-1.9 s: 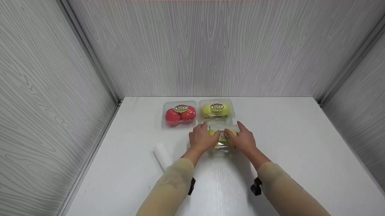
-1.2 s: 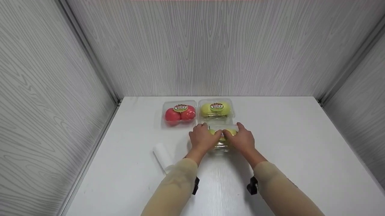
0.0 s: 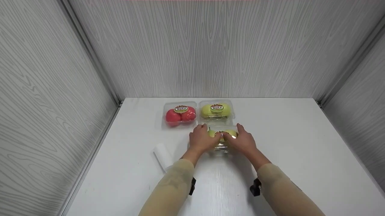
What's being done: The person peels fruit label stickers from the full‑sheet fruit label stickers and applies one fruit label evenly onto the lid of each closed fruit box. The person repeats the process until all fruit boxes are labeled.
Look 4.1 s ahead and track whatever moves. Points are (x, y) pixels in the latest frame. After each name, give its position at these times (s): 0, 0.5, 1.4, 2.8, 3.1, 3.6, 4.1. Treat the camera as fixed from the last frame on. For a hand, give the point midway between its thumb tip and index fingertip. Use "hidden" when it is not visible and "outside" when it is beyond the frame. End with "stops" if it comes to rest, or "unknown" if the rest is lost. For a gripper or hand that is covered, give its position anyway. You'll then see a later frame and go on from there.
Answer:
left hand: (211, 127) (210, 127) (210, 126) (210, 128) (209, 126) (212, 129) (210, 137)

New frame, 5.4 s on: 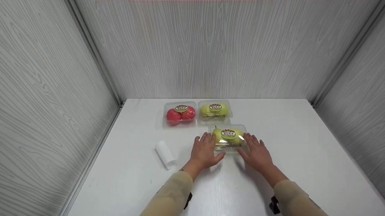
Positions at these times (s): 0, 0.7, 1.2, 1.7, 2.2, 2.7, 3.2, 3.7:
oval fruit label sticker: (228, 134) (245, 132) (254, 126) (256, 120) (254, 113) (252, 108) stops
clear plastic box of yellow pears: (228, 137) (244, 135) (253, 130) (255, 123) (253, 116) (251, 111) stops
left hand: (217, 140) (233, 137) (241, 131) (242, 123) (242, 116) (241, 111) stops
right hand: (239, 138) (255, 136) (265, 132) (266, 124) (264, 116) (262, 111) stops

